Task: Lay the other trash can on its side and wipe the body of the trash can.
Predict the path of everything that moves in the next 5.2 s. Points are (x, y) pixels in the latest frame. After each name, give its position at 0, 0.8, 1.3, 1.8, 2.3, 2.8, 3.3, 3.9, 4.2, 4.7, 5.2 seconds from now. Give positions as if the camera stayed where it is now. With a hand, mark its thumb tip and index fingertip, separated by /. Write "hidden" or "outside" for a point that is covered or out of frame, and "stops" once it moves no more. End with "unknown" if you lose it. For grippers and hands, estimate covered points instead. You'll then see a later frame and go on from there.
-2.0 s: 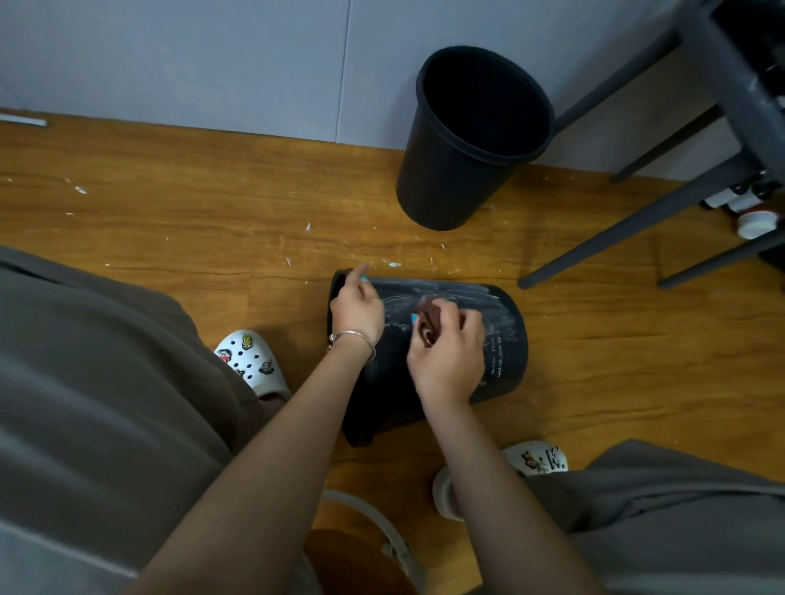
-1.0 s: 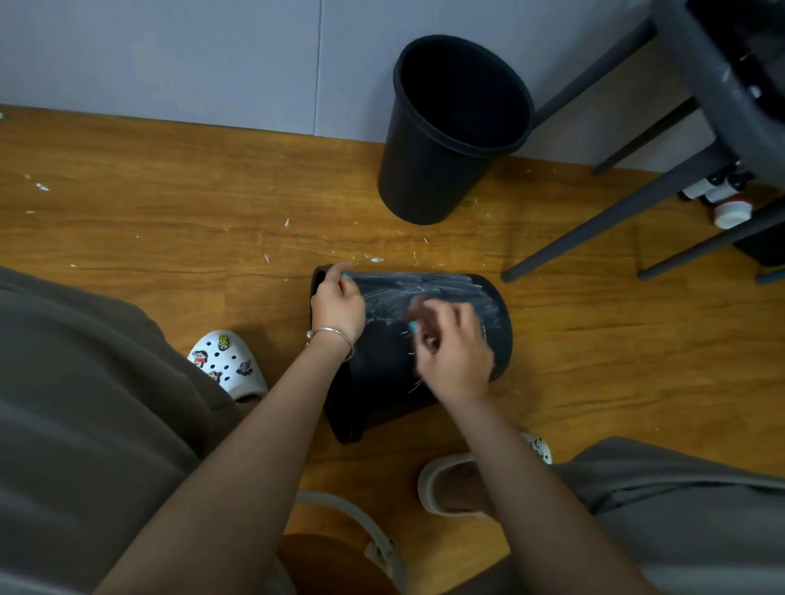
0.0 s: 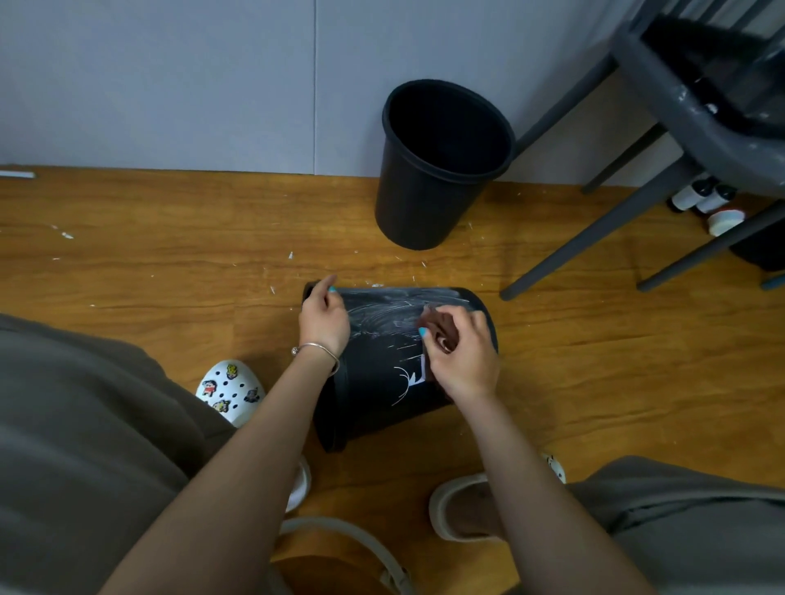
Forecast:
black trash can with white deer print: (395, 358) (385, 341) (383, 335) (381, 329) (381, 328) (382, 329) (379, 333) (383, 333) stops
brown cloth: (438, 329) (423, 322) (434, 318) (450, 323) (458, 326) (459, 333) (447, 312) (441, 329) (452, 319) (414, 330) (425, 339)
left hand: (329, 293)/(332, 273) (336, 266)/(305, 249) (338, 260)/(309, 251) (315, 257)/(309, 249) (315, 253)/(309, 246) (319, 254)/(312, 247) stops
right hand: (425, 330)/(438, 311) (408, 337)/(435, 308) (421, 325)/(442, 306) (441, 327)/(456, 303) (451, 313)/(466, 301) (465, 302)/(471, 293) (413, 314)/(461, 299) (435, 324)/(451, 316) (446, 316)/(458, 318) (406, 327)/(418, 323) (418, 339)/(430, 331)

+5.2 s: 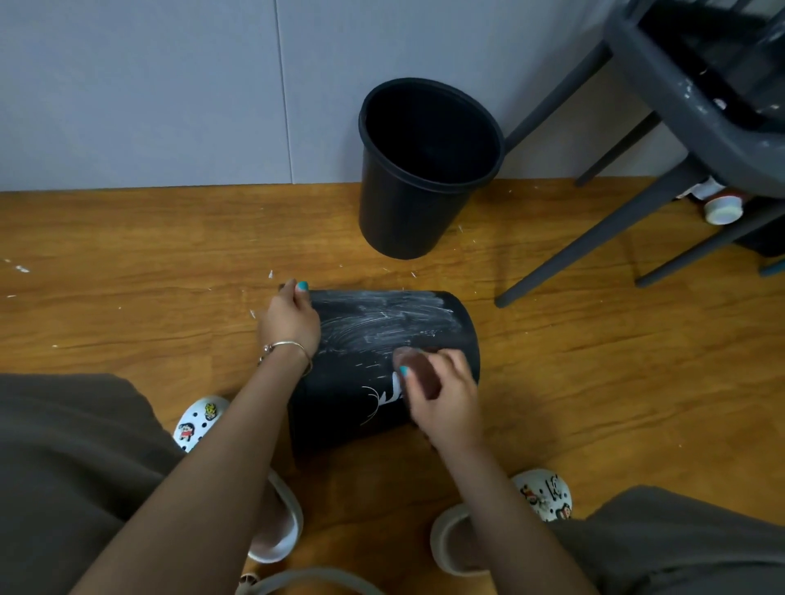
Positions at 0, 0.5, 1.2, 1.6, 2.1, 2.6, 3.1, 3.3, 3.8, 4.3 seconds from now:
black trash can with white deer print: (377, 364) (378, 365) (379, 368) (378, 370) (380, 383) (378, 389) (378, 375) stops
brown cloth: (417, 371) (456, 373) (367, 388) (344, 395) (474, 357) (457, 365) (422, 359) (461, 354) (415, 374) (421, 381)
left hand: (297, 284)/(292, 277) (299, 282)/(295, 277) (298, 291)/(292, 279) (298, 290)/(292, 278) (308, 320)/(298, 296) (321, 306)/(305, 296) (297, 288)/(296, 283) (298, 285)/(296, 283) (296, 286)/(296, 291) (294, 285)/(297, 295)
right hand: (409, 372)/(421, 360) (449, 374)/(461, 369) (360, 393)/(371, 368) (331, 402)/(343, 372) (480, 328)/(485, 322) (437, 365)/(468, 351) (414, 356)/(428, 350) (461, 346)/(475, 350) (411, 372)/(421, 363) (415, 380)/(422, 359)

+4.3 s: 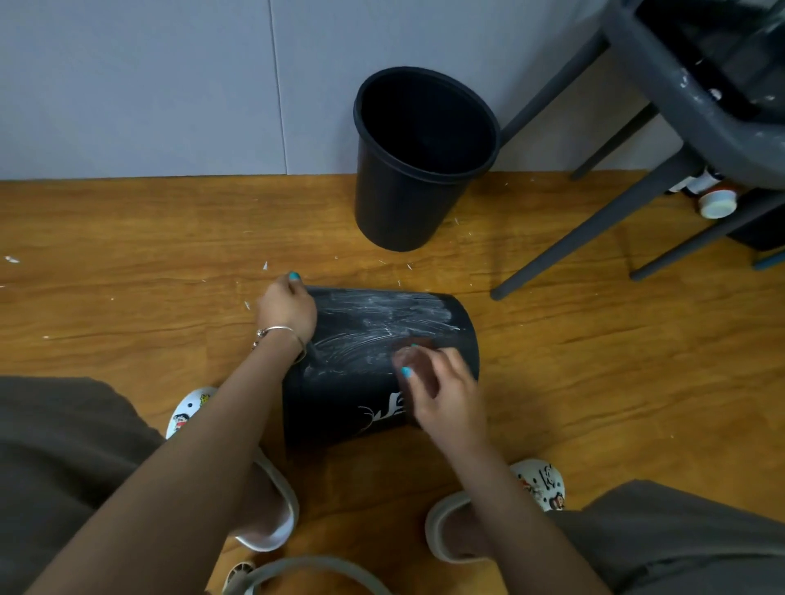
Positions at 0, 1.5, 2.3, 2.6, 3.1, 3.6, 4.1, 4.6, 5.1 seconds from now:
brown cloth: (416, 371) (380, 376) (344, 371) (343, 383) (336, 348) (336, 362) (338, 378) (321, 312) (318, 311)
left hand: (289, 275)/(291, 285) (291, 277)/(289, 278) (283, 281)/(263, 265) (292, 287)/(269, 267) (292, 293)/(279, 269) (296, 292)/(277, 268) (293, 292)/(273, 270) (301, 309)/(283, 277) (301, 316)/(286, 283)
right hand: (410, 369)/(417, 349) (372, 391)/(382, 364) (342, 390)/(332, 344) (355, 394)/(327, 364) (340, 357)/(313, 330) (346, 378)/(316, 352) (344, 397)/(318, 364) (317, 321)/(304, 303) (318, 320)/(307, 300)

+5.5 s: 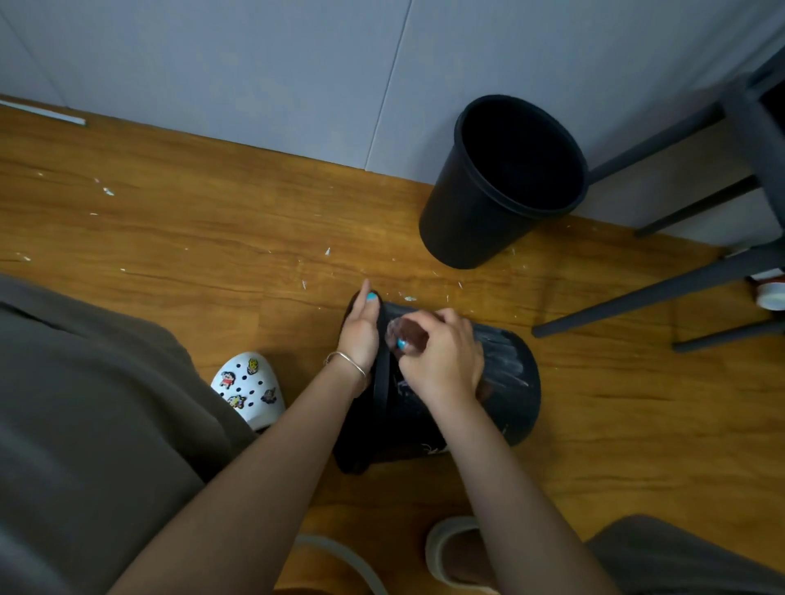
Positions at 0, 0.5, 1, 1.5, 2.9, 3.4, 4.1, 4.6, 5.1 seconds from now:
brown cloth: (406, 334) (405, 388) (404, 385) (409, 377) (467, 403) (459, 391) (487, 399) (444, 400) (504, 405)
left hand: (374, 295)/(369, 277) (378, 305)/(390, 284) (380, 310)/(393, 294) (382, 309)/(393, 294) (412, 344)/(404, 308) (411, 337)/(401, 302) (414, 334)/(404, 297) (412, 339)/(401, 302) (422, 345)/(398, 295)
right hand: (405, 348)/(401, 317) (406, 401)/(394, 364) (400, 397)/(394, 360) (391, 376)/(408, 359) (469, 388)/(484, 377) (446, 390)/(463, 380) (483, 397)/(497, 392) (429, 396)/(449, 386) (494, 396)/(515, 395)

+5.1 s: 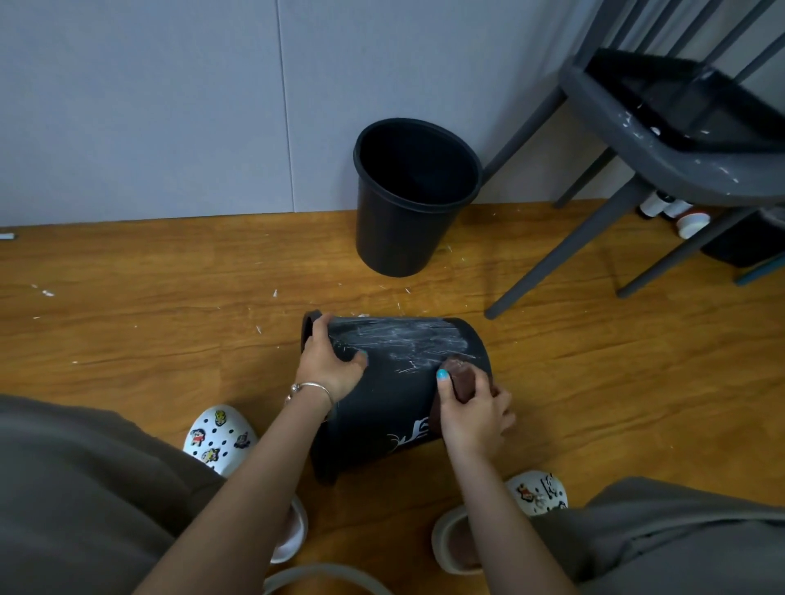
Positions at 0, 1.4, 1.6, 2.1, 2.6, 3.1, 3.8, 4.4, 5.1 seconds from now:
black trash can with white deer print: (394, 388) (392, 394) (391, 393) (390, 392) (392, 393) (387, 382) (382, 384) (380, 383) (380, 374)
brown cloth: (456, 383) (407, 399) (449, 394) (424, 387) (383, 408) (442, 396) (448, 392) (495, 384) (477, 350)
left hand: (364, 349)/(332, 310) (372, 362)/(340, 325) (373, 358)/(342, 323) (374, 360)/(344, 324) (375, 362)/(345, 326) (368, 374)/(322, 314) (356, 332)/(318, 302) (353, 324)/(317, 298) (319, 310)/(317, 291)
right hand: (444, 377)/(465, 371) (392, 402)/(402, 389) (435, 393)/(446, 379) (414, 380)/(429, 368) (365, 407)/(380, 386) (432, 385)/(444, 373) (434, 377)/(456, 366) (497, 376)/(528, 361) (467, 358)/(486, 356)

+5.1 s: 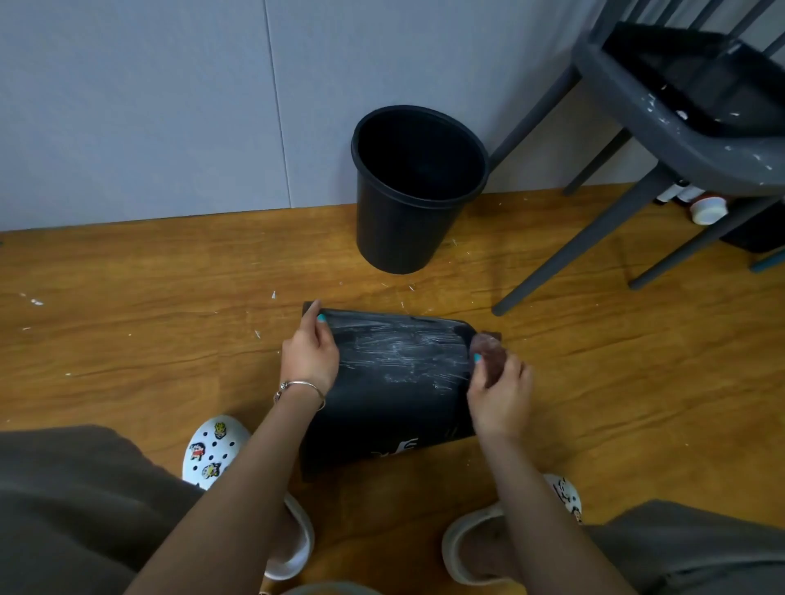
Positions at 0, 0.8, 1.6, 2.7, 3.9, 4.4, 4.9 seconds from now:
black trash can with white deer print: (385, 385) (383, 377) (387, 380) (392, 382) (383, 393) (393, 391) (399, 401)
brown cloth: (487, 356) (469, 346) (455, 350) (429, 359) (462, 334) (489, 341) (492, 365)
left hand: (318, 320)/(316, 298) (318, 310)/(317, 291) (315, 315)/(314, 296) (314, 318)/(313, 300) (291, 335)/(292, 326) (331, 343)/(337, 319) (325, 326)/(315, 309)
right hand: (476, 365)/(497, 361) (464, 354)/(486, 348) (448, 357)/(472, 347) (427, 376)/(444, 351) (462, 312)/(467, 304) (490, 322)/(494, 312) (479, 363)/(508, 358)

